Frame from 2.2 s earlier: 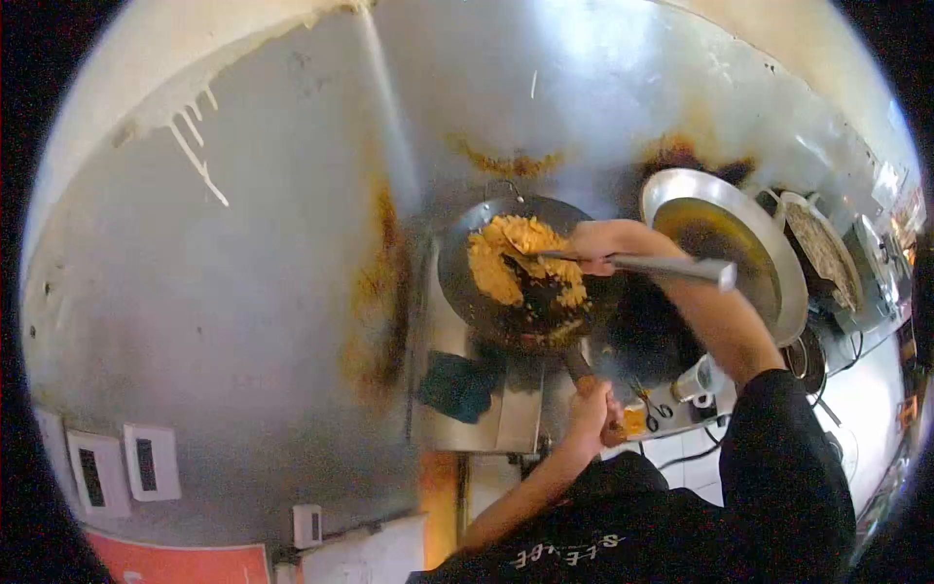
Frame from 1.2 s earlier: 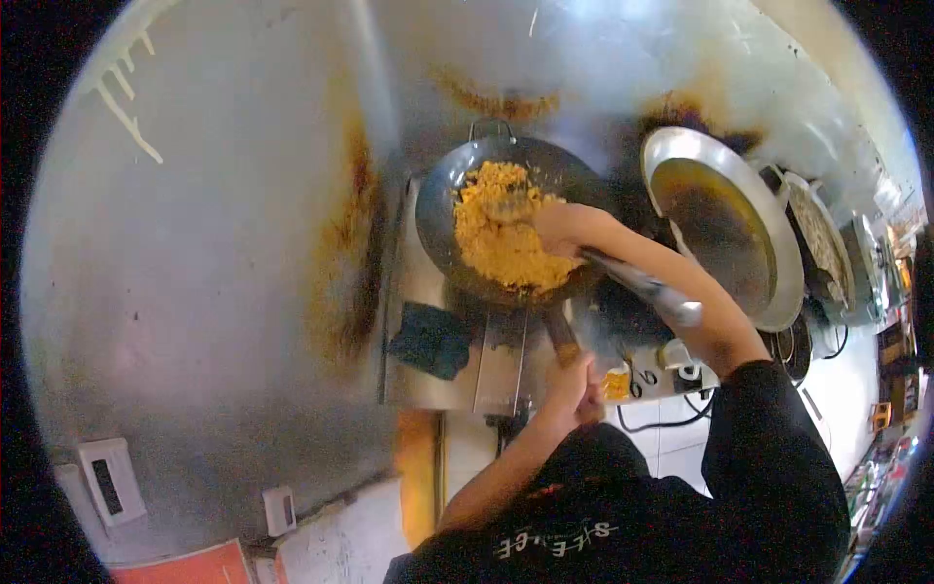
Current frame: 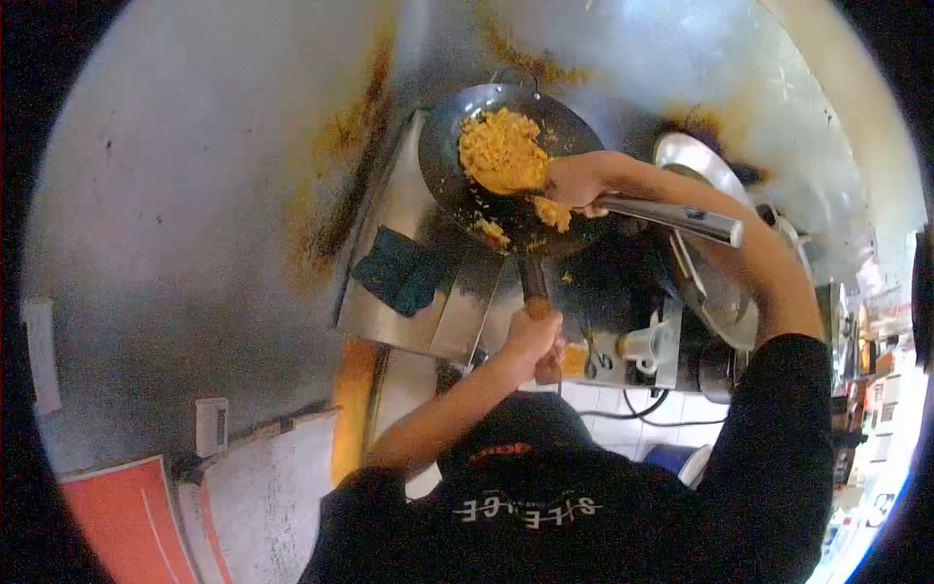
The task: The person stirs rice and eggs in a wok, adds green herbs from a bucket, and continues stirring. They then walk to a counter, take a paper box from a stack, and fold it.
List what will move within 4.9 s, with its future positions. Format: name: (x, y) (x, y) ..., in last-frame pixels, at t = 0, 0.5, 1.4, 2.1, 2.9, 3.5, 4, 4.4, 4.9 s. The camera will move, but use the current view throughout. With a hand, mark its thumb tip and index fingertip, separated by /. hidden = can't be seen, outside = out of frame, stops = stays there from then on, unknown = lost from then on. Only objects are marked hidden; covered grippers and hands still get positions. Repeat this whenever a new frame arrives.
long metal spatula: (613, 203) (642, 179) (590, 273) (602, 192) (607, 255) (610, 292) (631, 330) stops
left hand: (561, 318)/(557, 324) (547, 313)/(541, 322) (584, 313)/(582, 320) (605, 313)/(603, 320) (557, 309)/(550, 314) (574, 296)/(581, 313) (516, 411)/(527, 411) (440, 495)/(440, 500) (469, 365)/(453, 342)
right hand: (552, 201)/(571, 208) (588, 199)/(609, 205) (565, 253)/(559, 242) (543, 180)/(559, 193) (612, 307)/(626, 284) (640, 281)/(613, 287) (595, 475)/(594, 475) (536, 574)/(538, 575) (613, 506)/(608, 503)

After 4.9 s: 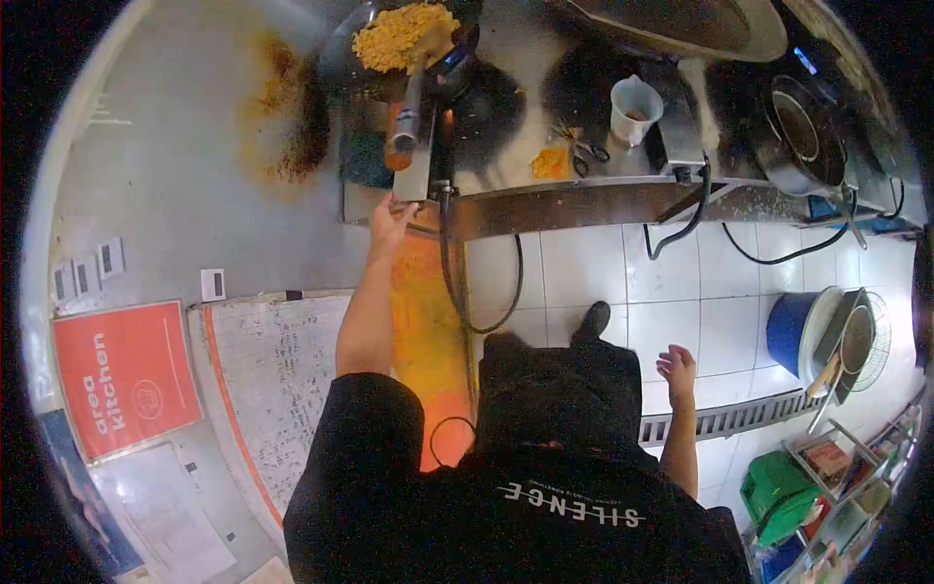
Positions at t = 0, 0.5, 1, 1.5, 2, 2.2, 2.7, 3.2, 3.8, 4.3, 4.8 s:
black wok with wooden handle: (400, 44) (400, 44) (404, 39) (409, 47) (411, 43) (410, 47) (409, 47) (423, 39) (408, 43) (406, 43) (400, 39)
long metal spatula: (412, 95) (412, 95) (404, 59) (312, 27) (363, 73) (369, 8) (386, 52) (347, 29) (354, 23) (380, 26) (374, 63)
left hand: (415, 205)/(400, 193) (432, 198)/(417, 197) (419, 90)/(433, 92) (399, 132)/(402, 146) (424, 117)/(423, 128) (418, 122)/(416, 133) (414, 124)/(413, 133) (452, 112)/(454, 122) (416, 121)/(418, 129) (412, 131)/(412, 140) (403, 124)/(404, 136)
right hand: (673, 351)/(669, 348) (577, 298)/(581, 289) (452, 79)/(458, 54) (337, 45)/(347, 40) (364, 75)/(376, 69) (371, 25)/(378, 30) (384, 63)/(391, 60) (335, 53)/(350, 49) (376, 36)/(378, 29) (397, 36)/(402, 31) (365, 82)/(369, 74)

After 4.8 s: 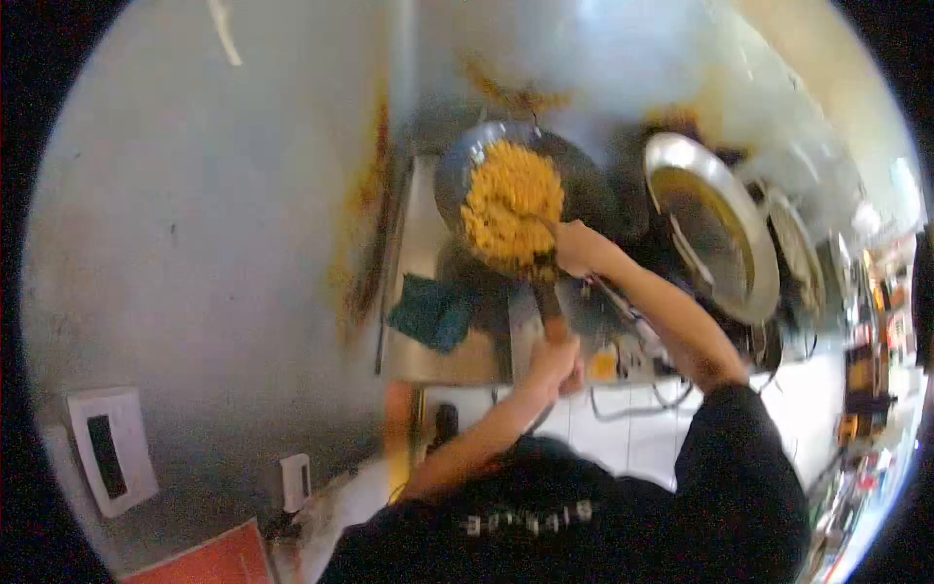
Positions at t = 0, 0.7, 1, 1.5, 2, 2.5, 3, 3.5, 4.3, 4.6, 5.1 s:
long metal spatula: (591, 274) (625, 215) (628, 245) (607, 260) (576, 244) (601, 197) (604, 260) (616, 250) (640, 257) (622, 271) (621, 224)
left hand: (575, 340)/(573, 353) (578, 330)/(576, 340) (596, 330)/(594, 334) (576, 339)/(572, 345) (591, 335)/(584, 350) (623, 319)/(620, 328) (592, 334)/(590, 352) (596, 336)/(594, 344) (587, 339)/(582, 348) (587, 337)/(584, 351) (578, 343)/(572, 351)
right hand: (557, 276)/(551, 263) (572, 222)/(585, 233) (595, 256)/(609, 253) (575, 257)/(572, 251) (566, 256)/(593, 256) (570, 187)/(576, 195) (592, 283)/(587, 276) (606, 254)/(618, 250) (610, 257)/(613, 253) (577, 263)/(581, 261) (602, 246)/(622, 247)

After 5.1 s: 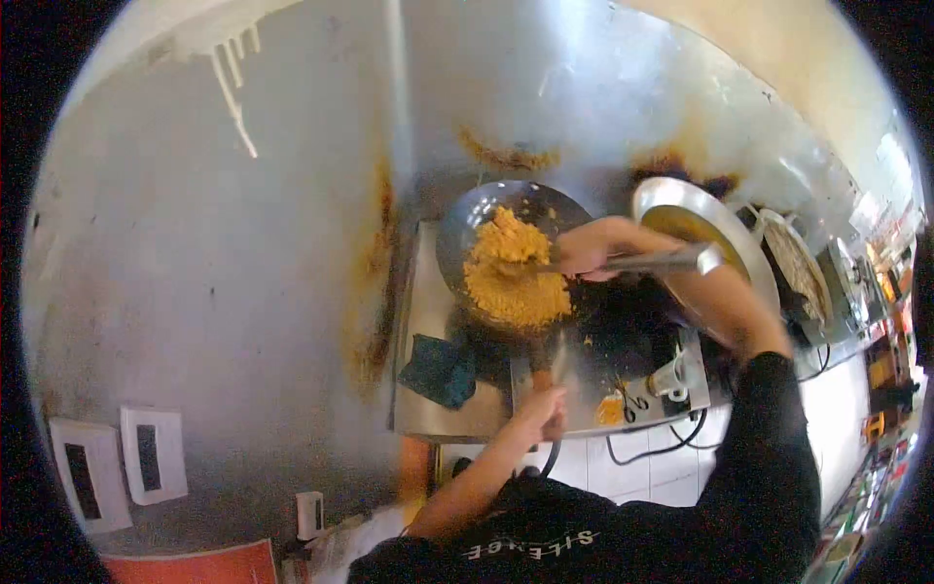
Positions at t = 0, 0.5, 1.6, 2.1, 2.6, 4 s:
black wok with wooden handle: (520, 258) (518, 260) (514, 246) (521, 246) (542, 261) hidden
long metal spatula: (606, 264) (616, 272) (549, 302) (567, 347) (526, 345) hidden
left hand: (566, 389)/(560, 398) (598, 382)/(596, 390) (550, 370)/(540, 382) (523, 364)/(530, 379) (524, 519)/(535, 525) (749, 582)/(744, 580)
right hand: (576, 288)/(597, 285) (560, 299)/(584, 299) (536, 304)/(540, 299) (649, 376)/(617, 369) outside outside

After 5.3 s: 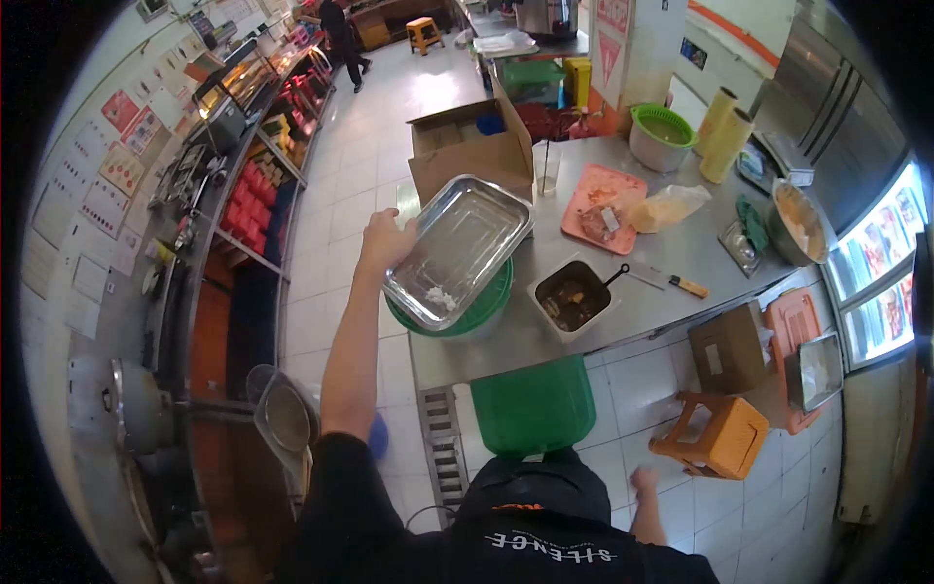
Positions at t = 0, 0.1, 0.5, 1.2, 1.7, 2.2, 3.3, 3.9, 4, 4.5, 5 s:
rectangular steel tray: (457, 250) (459, 253) (585, 266) (689, 254) stops
round green lid: (474, 304) (474, 304) (474, 304) (474, 304) (420, 304) (357, 303) hidden hidden hidden hidden hidden
translucent plastic bucket of green herbs: (461, 330) (461, 330) (461, 325) (462, 317) (436, 333) (417, 365) outside outside outside outside outside
small metal spoon: hidden hidden hidden hidden hidden (344, 376) hidden hidden hidden outside hidden
left hand: (409, 223)/(398, 215) (414, 228)/(402, 222) (520, 250)/(513, 249) (394, 305)/(379, 301) (367, 330)/(371, 332) (354, 391)/(361, 392) outside outside outside unknown
right hand: (632, 477)/(637, 477) (660, 417)/(661, 419) (623, 335)/(628, 317) (703, 274)/(698, 280) (473, 344)/(459, 331) (397, 344)/(393, 331) outside outside outside outside unknown

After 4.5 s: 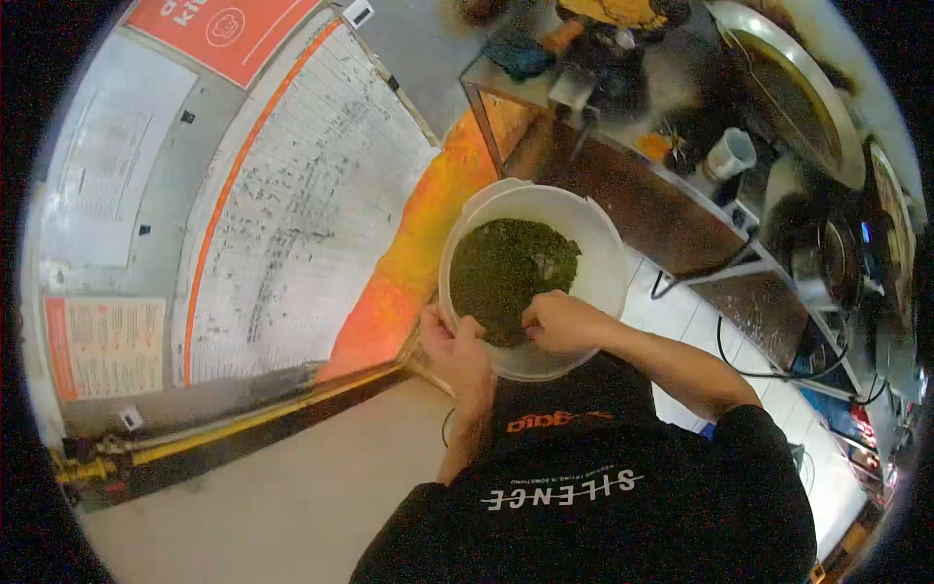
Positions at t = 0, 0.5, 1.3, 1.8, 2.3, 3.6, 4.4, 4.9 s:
translucent plastic bucket of green herbs: (533, 280) (459, 103) (462, 61) (426, 122) (446, 91) outside outside hidden
small metal spoon: (511, 314) (476, 79) (446, 92) (435, 167) (484, 16) hidden hidden hidden
left hand: (475, 323)/(459, 323) (399, 143)/(383, 142) (409, 100)/(395, 97) (378, 161)/(359, 163) (382, 139)/(371, 129) outside outside outside
right hand: (540, 333)/(534, 330) (510, 47)/(507, 58) (453, 79)/(453, 76) (449, 167)/(450, 172) outside/(511, 4) outside outside outside

